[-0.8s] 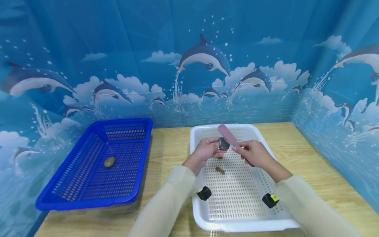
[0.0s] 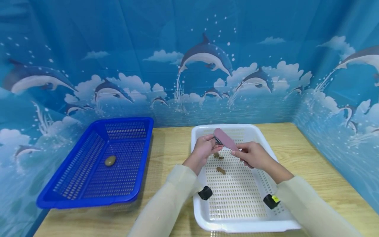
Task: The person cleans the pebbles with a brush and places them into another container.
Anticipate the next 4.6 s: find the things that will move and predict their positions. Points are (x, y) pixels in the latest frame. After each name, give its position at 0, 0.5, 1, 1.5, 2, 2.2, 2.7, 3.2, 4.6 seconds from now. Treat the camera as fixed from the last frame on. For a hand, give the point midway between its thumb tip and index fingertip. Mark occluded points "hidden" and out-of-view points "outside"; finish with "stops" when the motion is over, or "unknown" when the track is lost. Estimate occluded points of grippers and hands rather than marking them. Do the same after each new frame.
pink cleaning brush: (233, 146) (233, 146) (238, 142) (233, 145) (235, 142) (237, 142) (235, 141) (231, 145) (239, 139)
left hand: (216, 138) (219, 138) (219, 138) (218, 138) (217, 138) (218, 138) (217, 137) (218, 138) (227, 140)
right hand: (230, 151) (231, 150) (235, 146) (232, 148) (234, 146) (235, 145) (234, 145) (230, 149) (239, 141)

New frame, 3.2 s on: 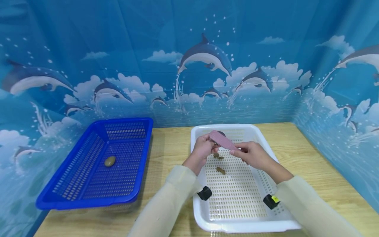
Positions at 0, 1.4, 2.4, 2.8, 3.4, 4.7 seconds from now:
pink cleaning brush: (230, 145) (239, 139) (236, 137) (233, 142) stops
flat dark gray pebble: (220, 136) (222, 141) stops
left hand: (217, 138) (226, 140) (221, 139) stops
right hand: (229, 149) (239, 141) (235, 141) (232, 145) stops

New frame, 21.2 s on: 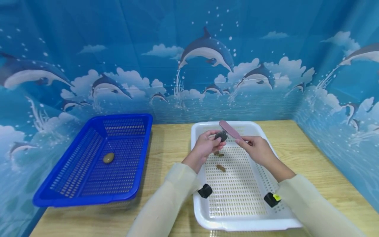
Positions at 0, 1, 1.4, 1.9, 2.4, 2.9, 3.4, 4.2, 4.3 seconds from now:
pink cleaning brush: (236, 136) (230, 139) (234, 138) (233, 138) (228, 142) (233, 137) stops
left hand: (222, 135) (224, 139) (222, 138) (221, 139) (224, 142) (221, 139) (220, 137) (223, 140) (222, 141)
right hand: (237, 139) (231, 143) (234, 141) (233, 142) (229, 145) (233, 140) stops

